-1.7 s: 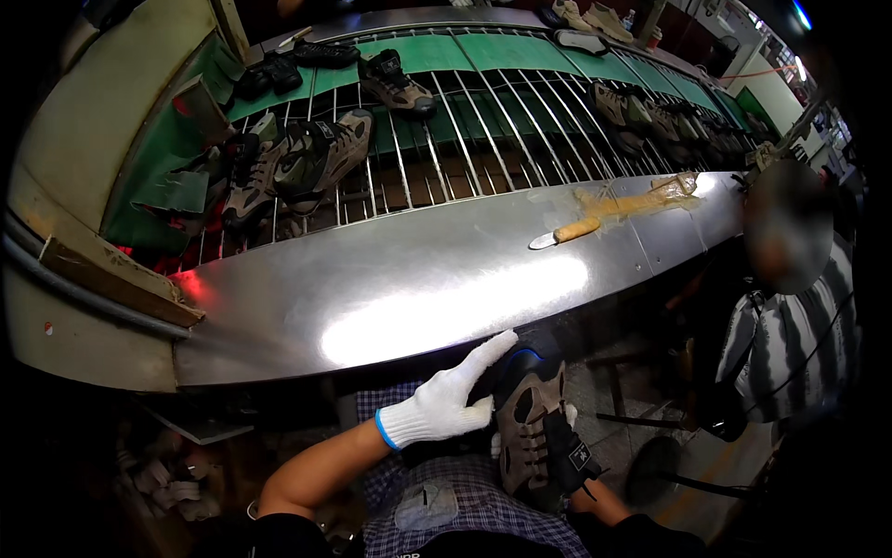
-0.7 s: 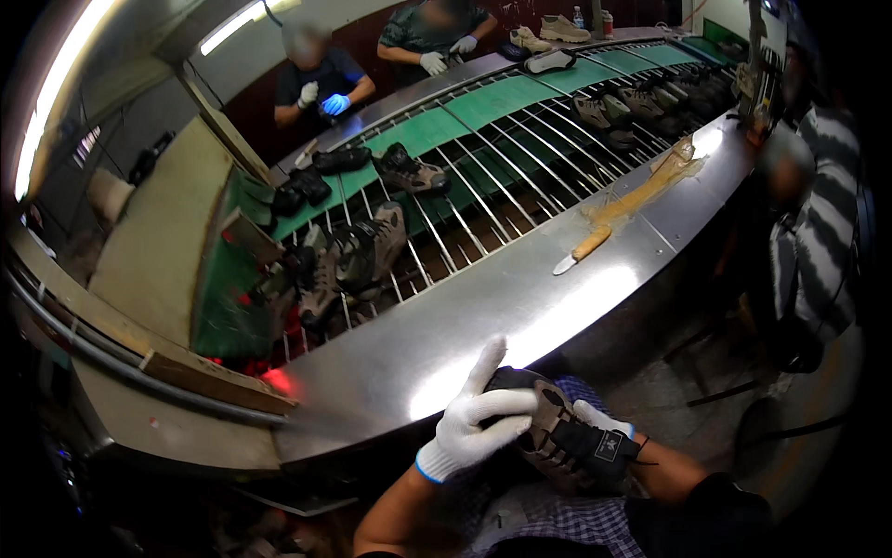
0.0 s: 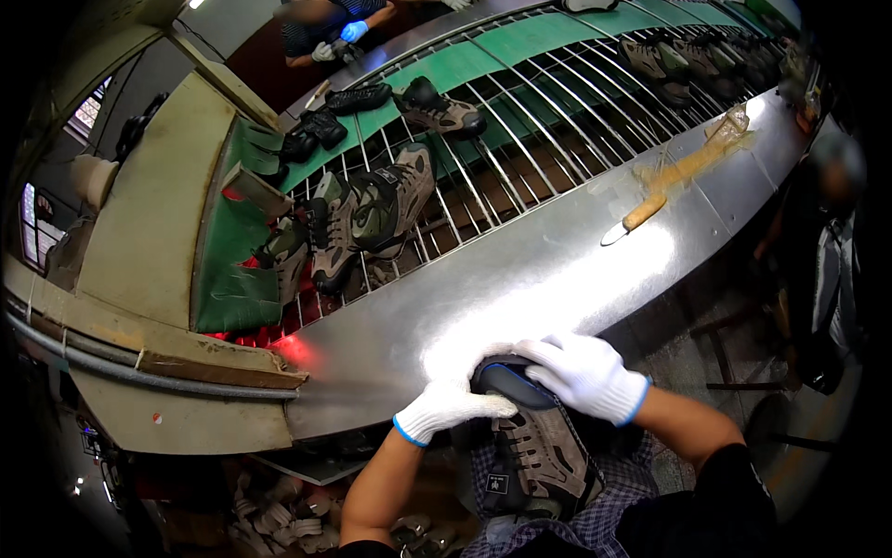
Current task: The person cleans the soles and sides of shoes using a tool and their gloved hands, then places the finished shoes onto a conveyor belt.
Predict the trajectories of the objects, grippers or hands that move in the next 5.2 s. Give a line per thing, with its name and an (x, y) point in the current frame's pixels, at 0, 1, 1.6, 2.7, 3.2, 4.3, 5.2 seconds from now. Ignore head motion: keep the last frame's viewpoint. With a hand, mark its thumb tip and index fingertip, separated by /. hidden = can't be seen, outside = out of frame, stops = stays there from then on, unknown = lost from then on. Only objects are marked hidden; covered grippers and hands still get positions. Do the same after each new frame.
brown hiking shoe with black sole: (537, 439) (536, 446) (522, 444) (522, 423) (543, 456) (550, 418) (543, 408)
left hand: (514, 411)/(511, 349) (513, 347)/(515, 356) (463, 369)/(468, 341) (434, 421)/(467, 391) (547, 452)/(528, 382) (581, 456)/(532, 445) (565, 457)/(487, 406)
right hand: (536, 376)/(523, 348) (559, 415)/(544, 368) (549, 463)/(537, 398) (632, 433)/(569, 352) (547, 415)/(534, 374) (576, 474)/(574, 406) (574, 458)/(575, 386)

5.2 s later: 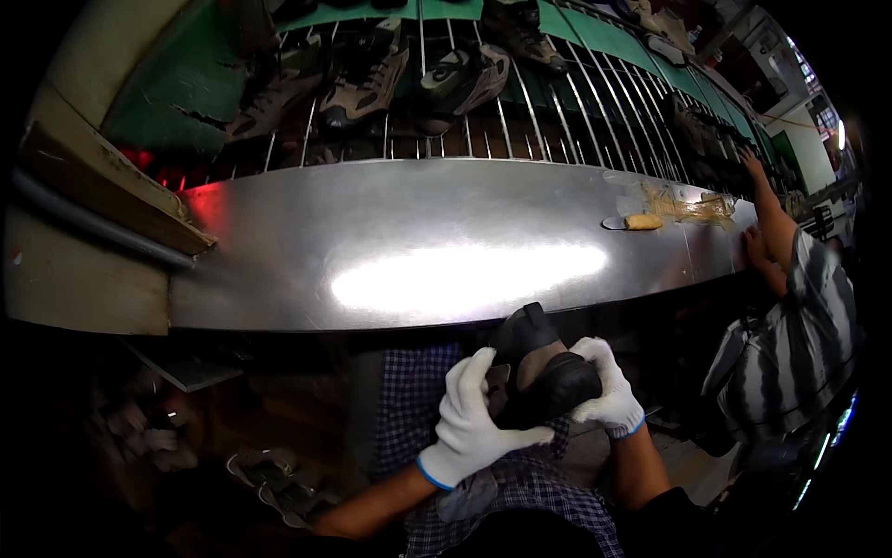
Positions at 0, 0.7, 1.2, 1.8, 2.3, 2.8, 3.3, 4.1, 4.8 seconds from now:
brown hiking shoe with black sole: (541, 370) (485, 453) (574, 331) (558, 300) (458, 312) (450, 322) (320, 157) (417, 240) (431, 248)
knife with wooden handle: (634, 222) (634, 222) (634, 222) (634, 222) (634, 222) (634, 222) (608, 230) (474, 224) (502, 211)
left hand: (546, 427)/(484, 352) (480, 378)/(487, 405) (564, 431)/(553, 351) (581, 390)/(622, 352) (518, 417)/(543, 400) (481, 414)/(509, 404) (281, 217)/(227, 157) (401, 294)/(348, 203) (431, 270)/(406, 168)
right hand: (566, 429)/(570, 355) (497, 500)/(501, 411) (676, 309)/(630, 244) (637, 301)/(634, 269) (530, 317)/(536, 299) (448, 261)/(448, 261) (614, 241)/(612, 215) (491, 250)/(515, 225) (502, 234)/(527, 212)

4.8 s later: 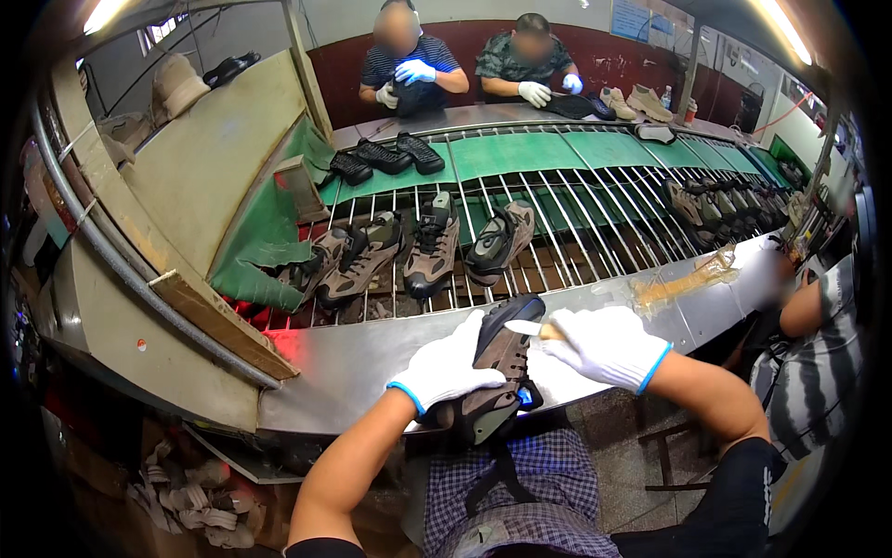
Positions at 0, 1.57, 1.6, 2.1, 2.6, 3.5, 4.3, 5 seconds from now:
brown hiking shoe with black sole: (499, 365) (468, 369) (465, 368) (411, 394) (473, 326) (552, 377) (497, 430) (493, 418)
knife with wooden handle: (541, 331) (604, 341) stops
left hand: (501, 381)/(472, 312) (450, 443)/(401, 415) (448, 442)/(400, 416) (376, 420)/(333, 404) (471, 352)/(421, 303) (587, 429)/(597, 386) (504, 504)/(526, 492) (483, 483)/(508, 460)
right hand: (545, 345)/(561, 326) (524, 327)/(516, 283) (518, 333)/(509, 288) (471, 404)/(470, 350) (529, 316)/(528, 272) (614, 366)/(612, 328) (528, 438)/(513, 411) (529, 439)/(510, 412)

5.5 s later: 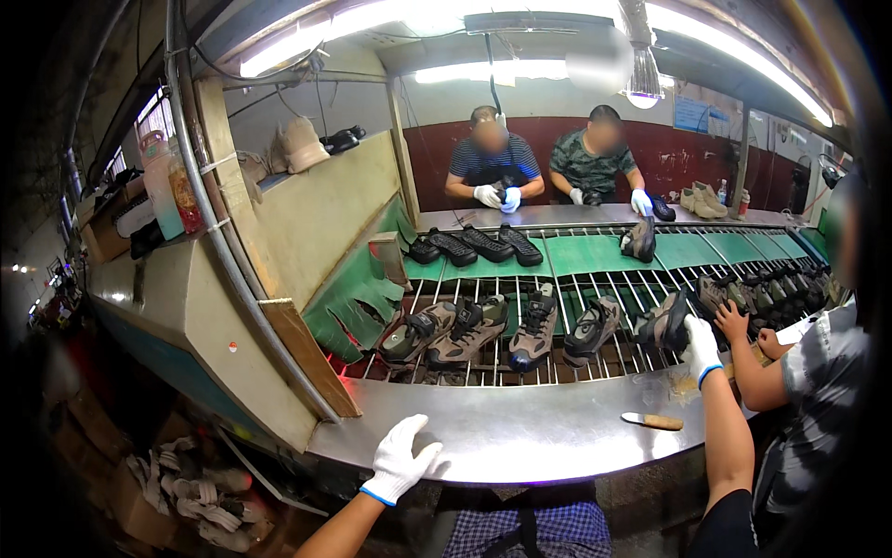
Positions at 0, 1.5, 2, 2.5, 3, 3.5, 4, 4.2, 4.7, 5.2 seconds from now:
brown hiking shoe with black sole: (663, 325) (651, 286) hidden hidden hidden hidden hidden hidden hidden hidden
black rubber sole: (450, 247) (501, 261) (506, 344) (474, 377) (486, 361) (479, 355) (456, 416) (441, 412) (428, 417) (427, 418)
black rubber sole: hidden hidden hidden hidden (385, 279) (420, 269) (360, 379) (354, 397) stops
left hand: (437, 446)/(419, 420) (499, 308)/(498, 293) (465, 394)/(474, 404) (407, 258)/(397, 245) (387, 274)/(383, 276) (432, 286)/(419, 271) (372, 437)/(366, 421) (355, 444)/(351, 425) (439, 447)/(432, 443) (432, 444)/(426, 451)
right hand: (681, 318)/(676, 316) (492, 393)/(481, 386) (515, 386)/(519, 370) (504, 418)/(504, 415) (512, 402)/(506, 392) (497, 375)/(493, 370) (472, 412)/(481, 390) (453, 411)/(475, 391) (477, 367)/(477, 338) (481, 343)/(485, 332)

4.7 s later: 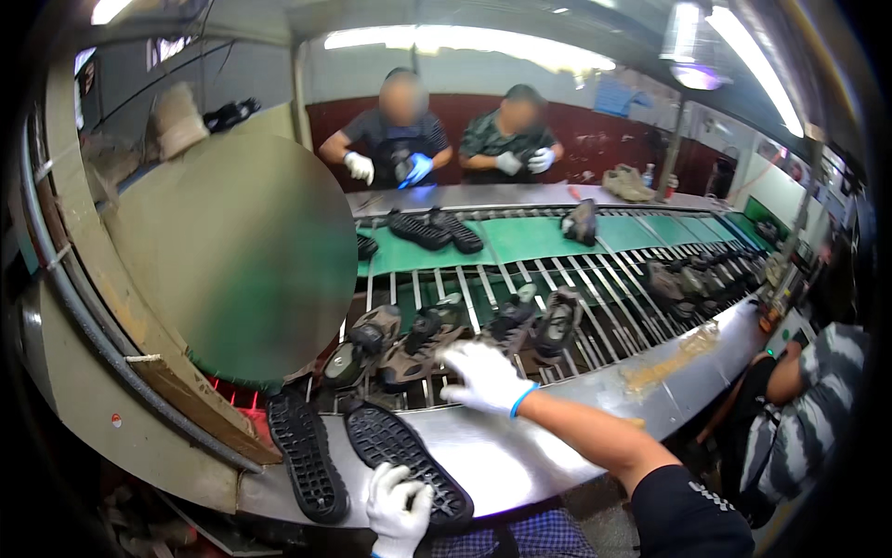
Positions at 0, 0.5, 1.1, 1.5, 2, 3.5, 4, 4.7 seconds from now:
brown hiking shoe upper: (421, 346) (420, 351) (538, 471) (552, 536) (542, 500) (539, 553) stops
black rubber sole: (404, 460) (404, 462) (395, 461) (395, 461) (398, 468) (524, 495) (522, 505) (518, 503)
left hand: (425, 490)/(415, 488) (417, 490)/(413, 499) (507, 512)/(447, 449) (554, 508)/(534, 468) (372, 407)/(368, 393) (553, 477)/(551, 484) (570, 485)/(560, 491) (565, 483)/(556, 490)
right hand: (448, 387)/(442, 352) (442, 354)/(445, 340) (555, 507)/(558, 480) (565, 513)/(533, 516) (549, 482)/(512, 493) (569, 529)/(520, 538) stops

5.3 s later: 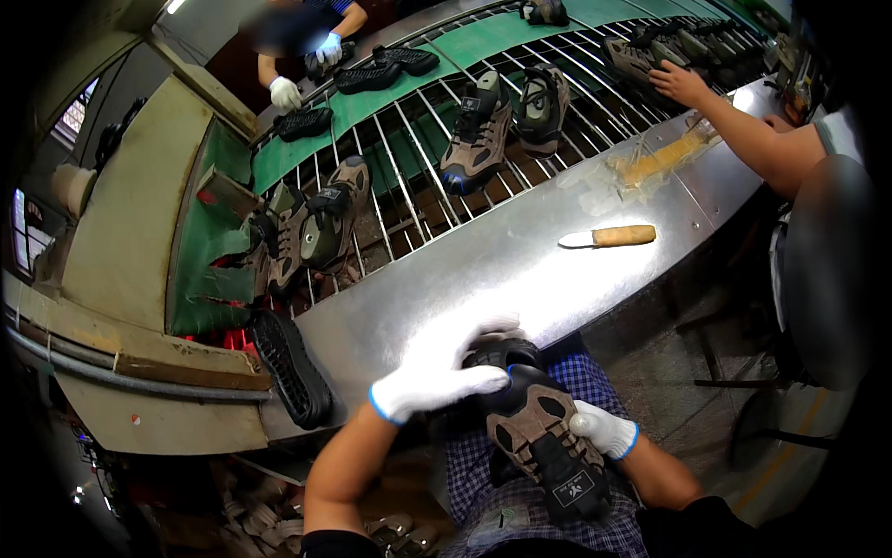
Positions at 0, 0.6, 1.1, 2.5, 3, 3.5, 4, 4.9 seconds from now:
brown hiking shoe upper: (544, 439) (525, 449) (557, 434) (588, 418) (589, 422) (570, 428) (506, 402) (462, 425)
black rubber sole: (491, 356) (497, 378) (491, 413) (544, 381) (545, 397) (521, 377) (446, 345) (500, 363)
left hand: (497, 363)/(507, 336) (454, 400)/(461, 386) (481, 402)/(516, 366) (530, 403)/(546, 336) (545, 426)/(532, 353) (539, 439)/(532, 325) (393, 332)/(362, 264) (297, 302)/(293, 276)
right hand: (568, 419)/(527, 418) (539, 441)/(512, 436) (585, 410)/(527, 414) (594, 395)/(560, 407) (606, 395)/(565, 407) (573, 392)/(532, 412) (515, 376)/(476, 392) (456, 421)/(481, 378)

